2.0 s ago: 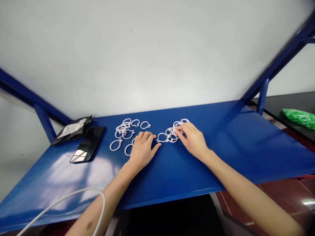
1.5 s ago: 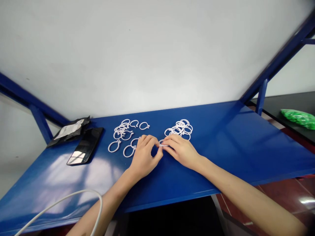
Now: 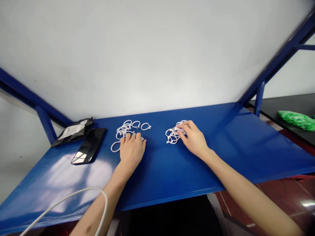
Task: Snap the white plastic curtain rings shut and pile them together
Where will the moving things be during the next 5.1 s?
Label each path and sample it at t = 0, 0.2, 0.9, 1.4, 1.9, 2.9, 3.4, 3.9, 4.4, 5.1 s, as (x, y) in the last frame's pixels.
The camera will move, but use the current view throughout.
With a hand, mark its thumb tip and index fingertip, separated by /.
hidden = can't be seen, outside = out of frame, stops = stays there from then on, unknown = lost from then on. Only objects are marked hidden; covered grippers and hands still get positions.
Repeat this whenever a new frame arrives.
white curtain ring: (141, 139) (145, 137) (165, 145) (165, 149) hidden hidden hidden hidden hidden hidden
white curtain ring: (132, 150) (132, 150) (132, 150) (132, 150) (144, 149) (165, 147) (166, 150) (171, 138) hidden hidden
white curtain ring: (129, 135) (129, 135) (129, 135) (129, 135) (129, 135) (129, 135) (129, 135) (140, 135) (150, 135) (167, 144)
left hand: (146, 137)/(144, 137) (146, 138)/(148, 137) (162, 144)/(162, 143) (163, 148)/(164, 153) (144, 141)/(141, 140) (162, 146)/(163, 146) (164, 149)/(166, 151) (148, 136)/(147, 131) (149, 137)/(151, 136) (164, 144)/(164, 144)
right hand: (178, 130)/(177, 128) (178, 131)/(177, 129) (167, 145)/(165, 146) (167, 151)/(166, 154) (181, 129)/(181, 128) (167, 148)/(165, 149) (168, 149)/(167, 153) (171, 138)/(170, 138) (174, 135)/(171, 129) (167, 144)/(166, 145)

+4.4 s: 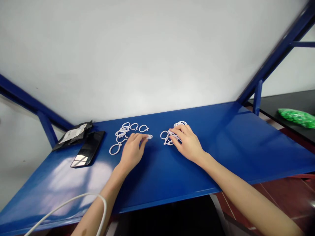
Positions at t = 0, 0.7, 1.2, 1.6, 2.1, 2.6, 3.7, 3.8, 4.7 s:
white curtain ring: (147, 137) (162, 146) (161, 152) (168, 137) hidden hidden hidden hidden hidden
white curtain ring: (143, 128) (143, 128) (143, 128) (143, 128) (154, 137) (162, 145) (161, 153) (161, 153) hidden
white curtain ring: (134, 127) (134, 127) (134, 127) (134, 127) (134, 127) (134, 127) (134, 127) (134, 127) (156, 143)
left hand: (146, 139)/(148, 138) (161, 146)/(161, 145) (155, 151)/(161, 156) (150, 138)/(152, 130) (153, 142)/(155, 143) (159, 146)/(159, 146) (159, 152)/(161, 158) (159, 151)/(161, 155) (155, 146)/(157, 144)
right hand: (171, 136)/(168, 130) (164, 146)/(163, 147) (163, 151)/(163, 155) (167, 139)/(168, 140) (168, 141)/(163, 136) (163, 146)/(162, 146) (163, 153)/(163, 158) (163, 152)/(162, 156) (168, 144)/(163, 137)

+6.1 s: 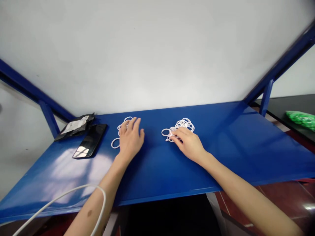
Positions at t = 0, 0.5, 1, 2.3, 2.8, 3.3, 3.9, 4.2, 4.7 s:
white curtain ring: hidden (149, 133) (166, 142) (169, 144) (167, 153) (182, 129) hidden hidden hidden
white curtain ring: hidden (146, 135) (162, 150) (164, 149) (156, 138) (156, 137) (161, 149) (166, 140) (165, 149)
left hand: (142, 129)/(142, 119) (151, 134)/(152, 134) (164, 142)/(162, 137) (158, 140)/(159, 143) (153, 136)/(154, 138) (153, 135)/(153, 136) (162, 145)/(164, 149) (161, 140)/(163, 140) (160, 146)/(163, 151)
right hand: (171, 136)/(170, 135) (170, 139)/(165, 133) (167, 141)/(165, 143) (168, 140)/(166, 141) (166, 145)/(163, 148) (178, 129)/(178, 127) (165, 149)/(162, 149) (168, 138)/(166, 138) (167, 147)/(165, 150)

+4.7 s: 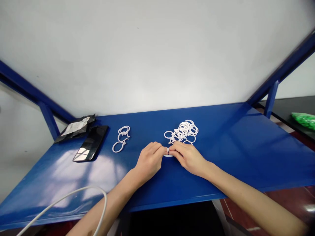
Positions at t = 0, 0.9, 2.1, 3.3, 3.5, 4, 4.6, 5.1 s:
white curtain ring: (168, 153) (176, 130) hidden hidden hidden hidden hidden hidden
white curtain ring: (123, 131) hidden (167, 151) hidden hidden hidden hidden hidden
white curtain ring: (125, 129) (125, 129) (125, 129) (156, 132) (167, 141) (167, 144) stops
white curtain ring: (122, 137) (122, 137) (122, 137) (157, 138) (165, 148) (158, 146) hidden hidden
left hand: (164, 149)/(166, 155) (135, 130)/(136, 129) (165, 150)/(168, 155) (152, 135)/(152, 136) (161, 144)/(161, 147) (157, 145)/(157, 149) (163, 143)/(163, 144) (165, 144)/(164, 145)
right hand: (171, 150)/(168, 154) (177, 137)/(174, 133) (169, 152)/(169, 154) (170, 145)/(166, 137) (169, 145)/(163, 136) (170, 144)/(166, 145) (167, 148)/(165, 147) (170, 144)/(168, 147)

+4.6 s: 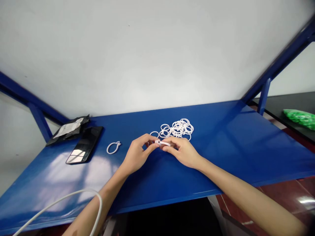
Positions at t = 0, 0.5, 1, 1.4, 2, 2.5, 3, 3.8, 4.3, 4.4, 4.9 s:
white curtain ring: (163, 143) (162, 143) (161, 149) (177, 132) hidden hidden hidden hidden hidden hidden hidden
white curtain ring: hidden hidden (142, 144) (144, 146) (156, 147) (162, 147) (162, 150) (167, 137) hidden hidden hidden
white curtain ring: (113, 147) (113, 147) (113, 147) (113, 147) (113, 147) (113, 147) (113, 147) (113, 147) (128, 143) (131, 142) (162, 149)
left hand: (158, 142)/(159, 143) (160, 143)/(160, 144) (158, 147)/(161, 152) (153, 147)/(149, 143) (153, 153)/(153, 154) (160, 146)/(160, 145) (160, 149)/(162, 152) (98, 136)/(85, 133) (126, 144)/(126, 145) (131, 145)/(132, 146) (161, 148)/(162, 148)
right hand: (162, 147)/(160, 146) (165, 143)/(163, 146) (164, 150)/(163, 152) (174, 131)/(173, 131) (167, 145)/(162, 141) (164, 146)/(162, 147) (164, 150)/(163, 152) (170, 139)/(168, 139) (173, 131)/(171, 128) (170, 136)/(168, 133) (167, 145)/(164, 145)

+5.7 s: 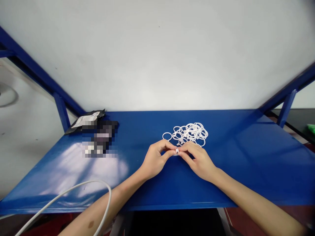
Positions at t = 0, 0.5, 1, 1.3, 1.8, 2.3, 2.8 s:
white curtain ring: (177, 151) (178, 155) (164, 132) (166, 131) (166, 131) (166, 131) (162, 134)
left hand: (177, 151)/(176, 151) (176, 153)/(178, 157) (162, 137)/(166, 136) (156, 132)/(160, 129) (153, 136)/(154, 131) (153, 136)/(154, 131) (162, 137)/(163, 138)
right hand: (179, 152)/(177, 153) (180, 155)/(178, 158) (189, 137)/(187, 133) (188, 137)/(187, 134) (184, 146)/(181, 147) (183, 148)/(179, 149) (181, 150)/(178, 151)

